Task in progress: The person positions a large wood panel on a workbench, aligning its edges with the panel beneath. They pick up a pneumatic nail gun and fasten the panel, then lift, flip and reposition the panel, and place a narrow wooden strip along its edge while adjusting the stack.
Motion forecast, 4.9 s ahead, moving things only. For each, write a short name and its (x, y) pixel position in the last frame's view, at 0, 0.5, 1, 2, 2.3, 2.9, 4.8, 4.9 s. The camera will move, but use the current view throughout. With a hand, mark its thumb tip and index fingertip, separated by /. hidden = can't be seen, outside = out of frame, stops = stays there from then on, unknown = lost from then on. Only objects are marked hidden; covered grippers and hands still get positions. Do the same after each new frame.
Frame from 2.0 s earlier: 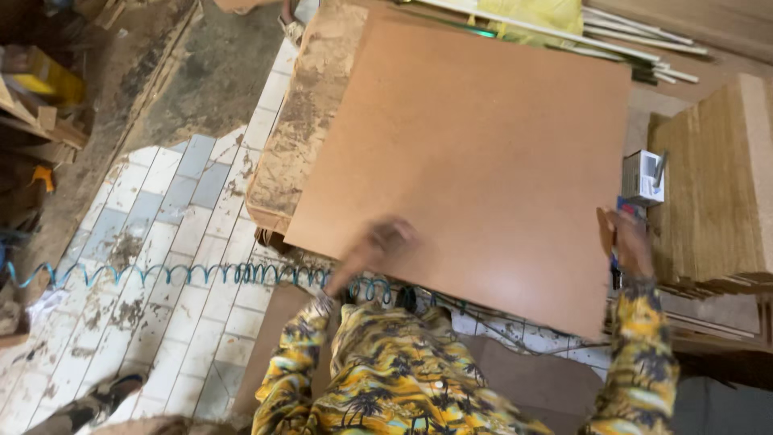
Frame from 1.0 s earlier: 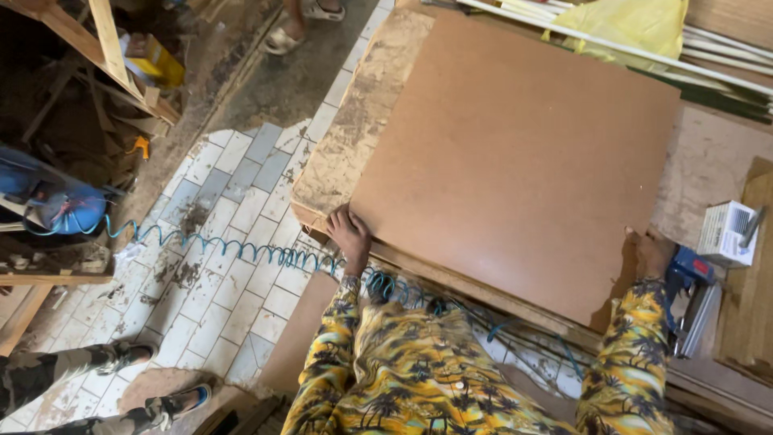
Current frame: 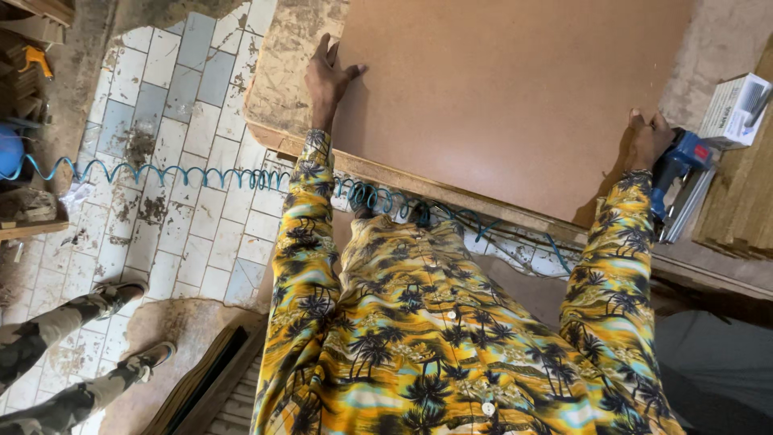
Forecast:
large brown hardboard panel: (513, 66) (511, 53) (496, 72) (520, 34) (520, 36) (526, 36) (532, 63) (532, 63)
left hand: (372, 63)/(326, 20) (369, 55)/(335, 24) (438, 188)/(467, 165) (402, 23)/outside (403, 19)/outside (400, 22)/outside outside outside
right hand: (632, 95)/(643, 89) (629, 92)/(637, 94) (626, 97)/(630, 96) (664, 40)/(666, 55) (652, 45)/(657, 66) (658, 48)/(668, 45) outside outside

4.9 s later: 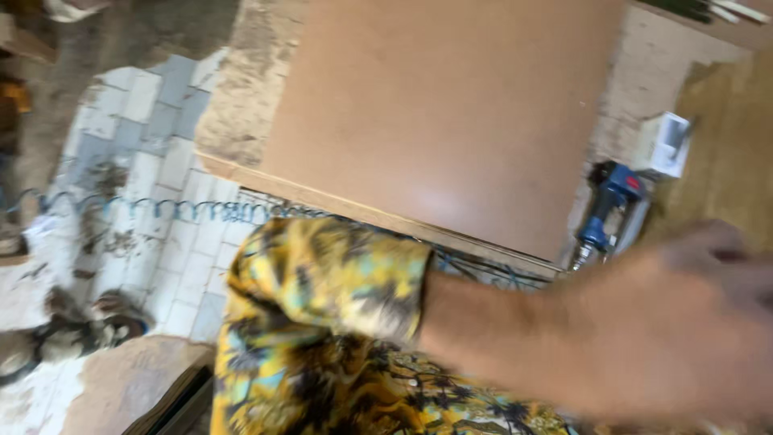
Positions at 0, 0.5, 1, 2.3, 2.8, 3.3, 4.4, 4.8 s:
narrow pale wooden strip: hidden (389, 166) (408, 225) (423, 237) (441, 242) (412, 231) (405, 229) (411, 233)
left hand: (684, 350)/(713, 334) (401, 200)/(414, 158) (399, 243)/(398, 208) (342, 197)/(346, 184) (336, 219)/(328, 201) (297, 190)/(282, 179) (299, 197)/(287, 169) (323, 210)/(326, 170)
right hand: (704, 169)/(722, 161) (440, 208)/(445, 194) (425, 263)/(414, 258) (464, 254)/(464, 247) (538, 283)/(539, 284) (506, 275)/(518, 273) (491, 255)/(515, 259) (510, 257)/(512, 259)

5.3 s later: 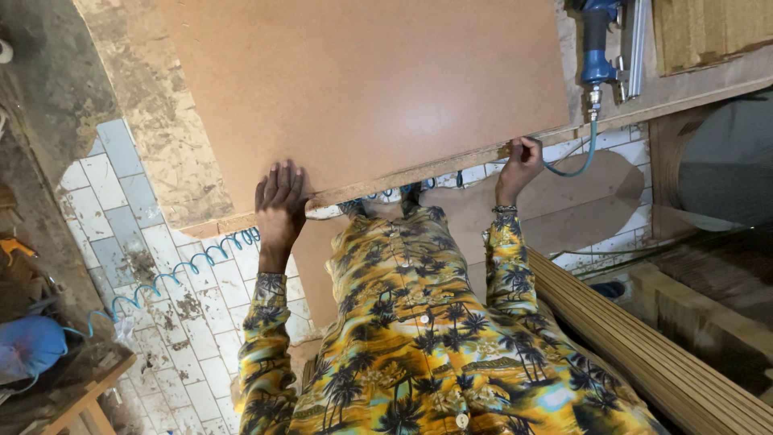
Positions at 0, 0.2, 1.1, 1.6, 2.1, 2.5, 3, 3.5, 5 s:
blue pneumatic nail gun: (603, 30) (603, 30) (603, 30) (561, 72) (522, 112) (469, 144) (436, 148) (435, 150) (608, 12)
left hand: (311, 195)/(299, 169) (312, 195)/(300, 169) (382, 181)/(371, 153) (399, 159)/(392, 131) (400, 166)/(397, 139) (411, 168)/(405, 142) (398, 165)/(370, 129) (395, 167)/(372, 130) (462, 151)/(448, 111)
right hand: (517, 134)/(520, 136) (517, 132)/(519, 135) (620, 68)/(655, 63) unknown

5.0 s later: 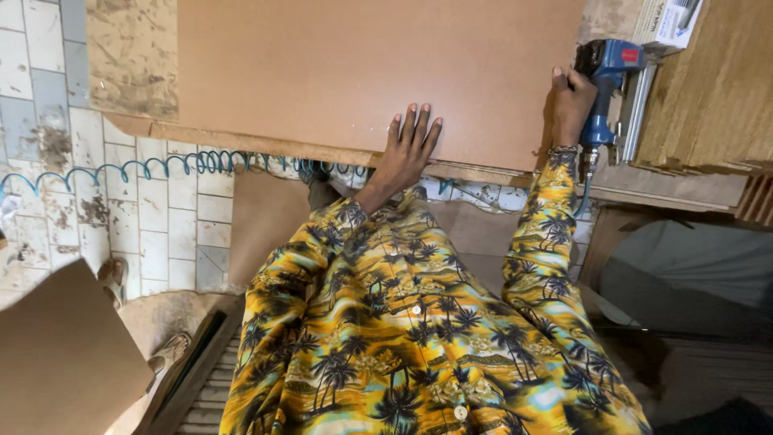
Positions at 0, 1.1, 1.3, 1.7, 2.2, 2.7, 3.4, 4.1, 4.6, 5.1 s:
large brown hardboard panel: (380, 43) (417, 20) (423, 16) (427, 0) outside stops
large brown hardboard panel: hidden hidden hidden hidden hidden hidden hidden hidden (154, 6) (130, 12)
left hand: (437, 160)/(439, 116) (251, 27)/(202, 9) (253, 25)/(206, 9) (252, 19)/(211, 6) outside (275, 14)/outside (393, 138)/(389, 90) (207, 154)/(207, 150) (175, 71)/(154, 72) (152, 84)/(148, 80)
right hand: (555, 58)/(558, 67) (568, 53)/(562, 58) (572, 49)/(569, 50) (569, 48)/(569, 46) outside/(570, 17) (504, 15)/(520, 20) outside (324, 163)/(310, 153) outside outside

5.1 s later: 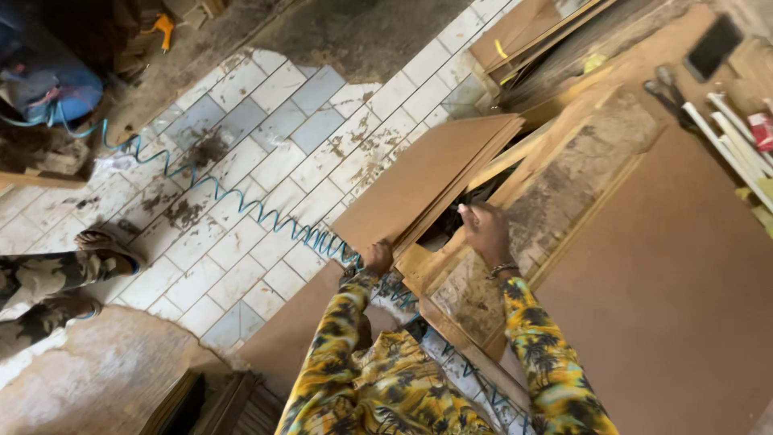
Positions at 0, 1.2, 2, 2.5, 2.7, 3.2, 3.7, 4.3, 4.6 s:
large brown hardboard panel: (420, 184) outside (579, 307) (648, 316) (647, 315) (665, 321) (664, 322) stops
left hand: (391, 228)/(389, 222) (605, 421)/(599, 398) (397, 305)/(378, 288) (470, 308)/(454, 276) (474, 331)/(470, 276) (493, 327)/(492, 282) (491, 326)/(493, 291) (486, 323)/(486, 291) (485, 325)/(483, 292)
right hand: (459, 203)/(467, 212) outside (592, 426)/(600, 426) outside outside (666, 419)/(678, 434) outside outside outside

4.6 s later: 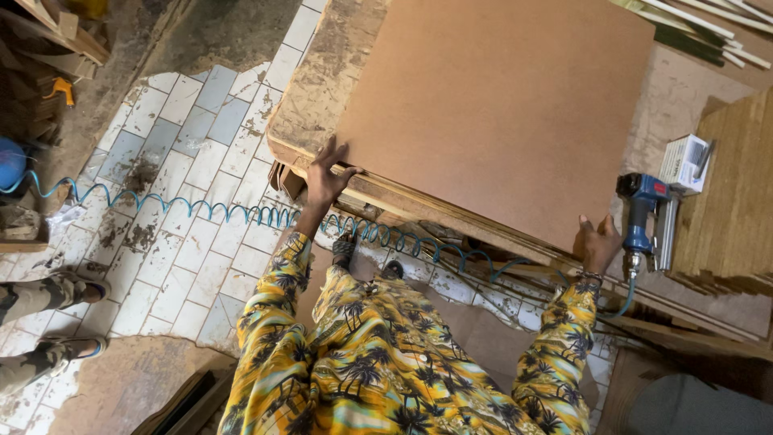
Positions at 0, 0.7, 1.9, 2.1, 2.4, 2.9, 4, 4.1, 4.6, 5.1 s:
narrow pale wooden strip: hidden hidden hidden hidden hidden hidden hidden outside (758, 167) (458, 170)
left hand: (364, 169)/(347, 140) (399, 189)/(391, 152) (447, 225)/(454, 191) (460, 224)/(469, 197) (454, 229)/(462, 204) (441, 230)/(446, 203) (356, 283)/(358, 285) (358, 265)/(360, 269) (386, 226)/(394, 220) (441, 186)/(450, 156)
right hand: (578, 208)/(601, 211) (576, 208)/(598, 225) (595, 171)/(609, 183) (596, 175)/(607, 174) (591, 187)/(606, 182) (586, 189)/(600, 184) (742, 227)/(758, 218) (745, 225)/(761, 216) (743, 202)/(763, 191) (542, 196)/(545, 186)

